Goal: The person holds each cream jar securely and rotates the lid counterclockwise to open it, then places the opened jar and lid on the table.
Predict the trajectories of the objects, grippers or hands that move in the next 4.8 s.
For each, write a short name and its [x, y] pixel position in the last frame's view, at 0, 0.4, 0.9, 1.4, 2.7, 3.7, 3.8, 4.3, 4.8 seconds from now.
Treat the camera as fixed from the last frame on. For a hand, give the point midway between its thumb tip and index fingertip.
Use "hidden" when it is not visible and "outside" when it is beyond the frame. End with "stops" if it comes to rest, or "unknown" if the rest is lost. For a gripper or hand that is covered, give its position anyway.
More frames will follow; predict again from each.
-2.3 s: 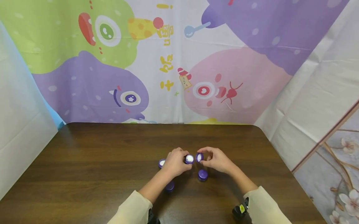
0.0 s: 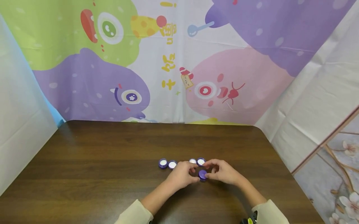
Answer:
purple cream jar with lid: [203, 175] [203, 175] [203, 175] [200, 169] [190, 163] [192, 165] stops
left hand: [196, 171] [198, 176] [200, 177] [198, 172] [191, 163] [191, 165] stops
right hand: [201, 168] [201, 171] [201, 172] [197, 166] [189, 160] stops

